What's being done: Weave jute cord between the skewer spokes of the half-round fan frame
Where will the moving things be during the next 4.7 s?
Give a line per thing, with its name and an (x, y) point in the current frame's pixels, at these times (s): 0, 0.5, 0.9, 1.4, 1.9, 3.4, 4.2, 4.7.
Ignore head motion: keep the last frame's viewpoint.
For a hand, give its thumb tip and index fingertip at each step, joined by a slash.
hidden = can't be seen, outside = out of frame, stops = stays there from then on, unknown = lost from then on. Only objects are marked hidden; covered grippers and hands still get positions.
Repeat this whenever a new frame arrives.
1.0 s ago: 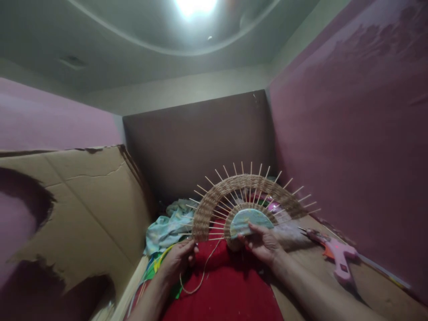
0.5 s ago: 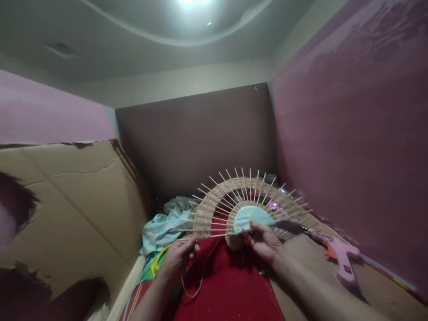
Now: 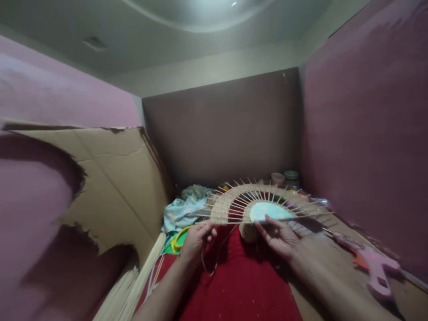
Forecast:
half-round woven fan frame with skewer spokes: (262, 203) (265, 207) (265, 208) (266, 211) (267, 212) (266, 216) (269, 220) (269, 224)
jute cord strand: (213, 266) (212, 261) (211, 253) (208, 247) (211, 246) (210, 239) stops
left hand: (214, 223)/(217, 232) (219, 226)/(223, 229) (218, 231)/(216, 229) (208, 228)/(206, 231) (217, 238)/(216, 241) (215, 231)/(215, 234) (209, 225)/(206, 227) unknown
right hand: (265, 219)/(268, 213) (230, 230)/(224, 227) (223, 224)/(225, 222) (225, 231)/(228, 230) (225, 236)/(228, 231) (224, 245)/(225, 237) (227, 254)/(231, 249) (223, 264)/(223, 253)

